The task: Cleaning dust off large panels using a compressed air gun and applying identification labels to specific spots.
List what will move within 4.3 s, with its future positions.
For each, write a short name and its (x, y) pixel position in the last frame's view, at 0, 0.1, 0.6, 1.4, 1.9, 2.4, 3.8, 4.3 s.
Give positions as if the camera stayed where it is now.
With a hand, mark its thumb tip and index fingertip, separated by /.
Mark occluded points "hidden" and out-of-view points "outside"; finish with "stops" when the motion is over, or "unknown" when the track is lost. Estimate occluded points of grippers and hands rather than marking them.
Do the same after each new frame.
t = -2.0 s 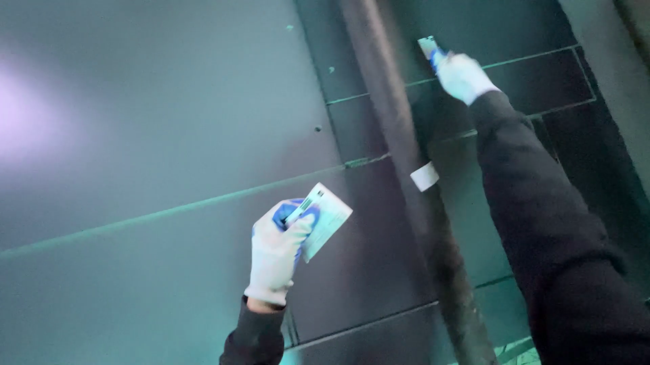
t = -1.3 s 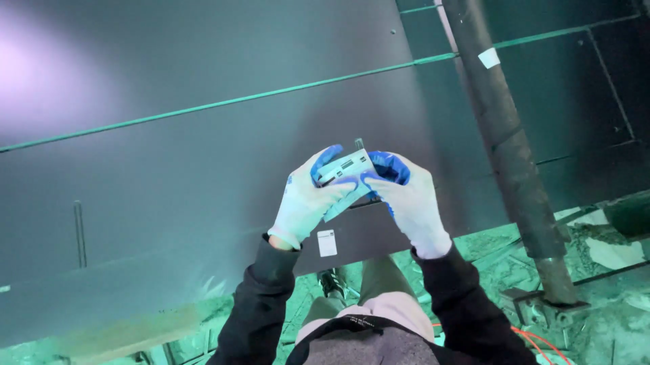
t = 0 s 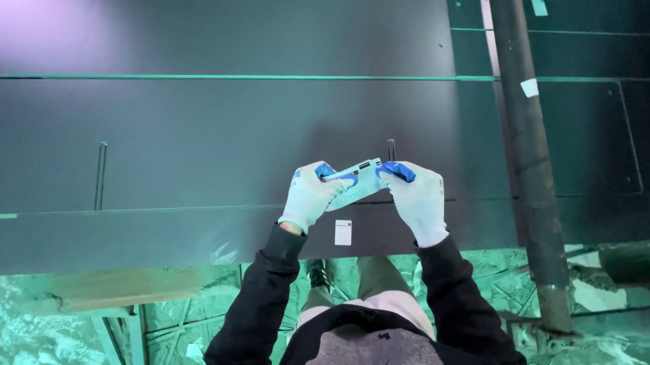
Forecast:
strip of labels on backing paper: (355, 182) (358, 174) (298, 140) (291, 155) (298, 143) (319, 169) (323, 221) (326, 221)
white identification label: hidden hidden (390, 64) (346, 31) (348, 26) (343, 35) stops
left hand: (343, 181)/(338, 180) (343, 176)/(337, 175) (287, 141)/(286, 142) (279, 158)/(281, 145) (287, 143)/(289, 133) (312, 171)/(303, 173) (321, 224)/(311, 208) (323, 225)/(314, 213)
right hand: (384, 173)/(385, 166) (385, 165)/(386, 158) (395, 73)/(394, 72) (347, 31)/(363, 18) (334, 54)/(343, 35) (346, 162)/(344, 146) (345, 220)/(348, 207) (352, 220)/(349, 218)

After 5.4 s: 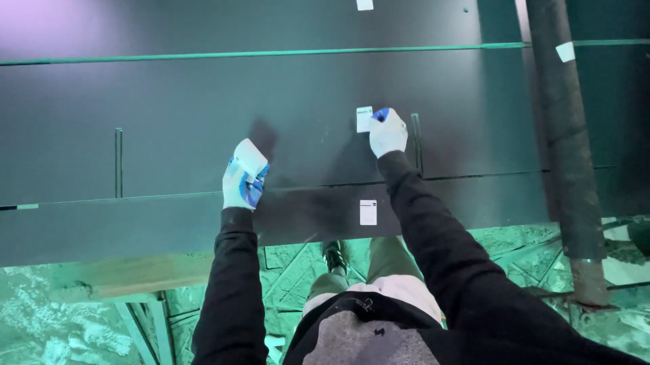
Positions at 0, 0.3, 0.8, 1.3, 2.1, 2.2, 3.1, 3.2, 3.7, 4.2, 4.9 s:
strip of labels on backing paper: (251, 159) (253, 159) (255, 162) (257, 155) (350, 160) (355, 161) (352, 176) (350, 178) (394, 182) (486, 153) (490, 134)
white identification label: (364, 120) (367, 96) (367, 96) (366, 93) stops
left hand: (251, 164)/(241, 155) (249, 161)/(238, 154) (251, 164)/(244, 155) (254, 158)/(248, 151) (340, 165)/(331, 152) (342, 167)/(330, 149) (348, 211)/(339, 155) (341, 208)/(336, 155) (403, 181)/(402, 148) (495, 151)/(499, 141) (483, 133)/(477, 130)
right hand: (374, 117)/(375, 118) (379, 94)/(379, 95) (371, 95)/(391, 78) (341, 119)/(356, 97) (369, 174)/(388, 147) (376, 170)/(388, 150) (372, 183)/(372, 166) (370, 184)/(371, 166) (411, 181)/(415, 163) (501, 164)/(509, 152) (508, 132)/(510, 121)

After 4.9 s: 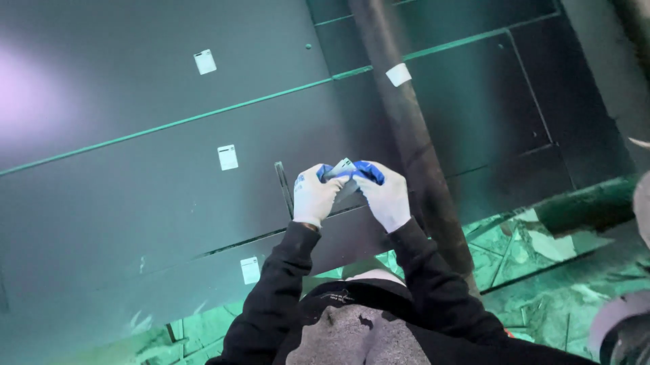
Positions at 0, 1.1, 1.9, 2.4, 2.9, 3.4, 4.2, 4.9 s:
strip of labels on backing paper: (344, 177) (302, 219) (315, 211) (293, 250) (365, 348) outside outside hidden
white identification label: (345, 167) (416, 23) (421, 26) (421, 26) (421, 26) hidden hidden hidden
left hand: (340, 177)/(336, 173) (295, 207)/(297, 211) (308, 200)/(308, 198) (290, 239)/(289, 226) (350, 335)/(365, 333) outside outside outside/(427, 364)
right hand: (356, 175)/(357, 163) (422, 22)/(422, 20) (420, 45)/(420, 48) (394, 135)/(423, 112) (402, 337)/(374, 315) outside outside outside

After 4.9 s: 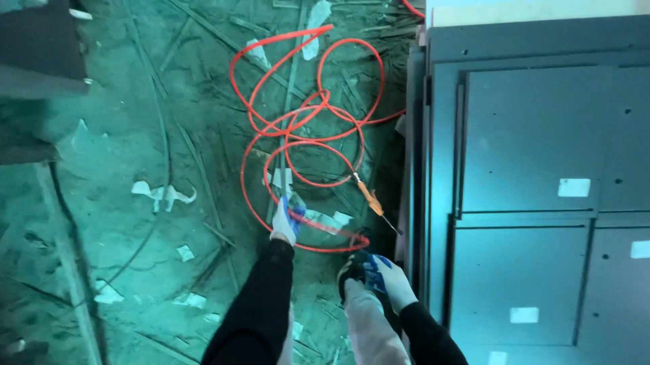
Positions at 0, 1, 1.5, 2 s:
orange air gun: (371, 199) outside outside hidden
red air hose: (308, 137) (227, 30) outside outside

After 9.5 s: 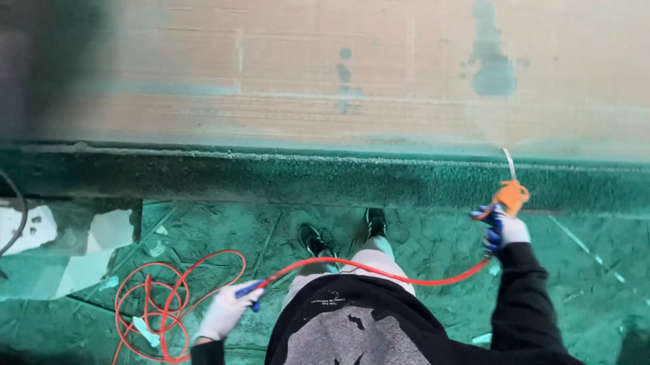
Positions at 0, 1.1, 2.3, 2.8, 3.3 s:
orange air gun: (511, 198) (375, 194) (214, 148) (224, 62) (404, 43)
red air hose: (361, 267) (281, 273) (271, 294) (253, 246) (338, 212)
left hand: (263, 291)/(263, 284) (197, 314)/(197, 306) (218, 356)/(224, 350) (224, 342)/(233, 352) (250, 304)/(254, 297)
right hand: (490, 206)/(478, 209) (366, 206)/(357, 215) (218, 160)/(222, 172) (231, 83)/(234, 91) (404, 26)/(397, 48)

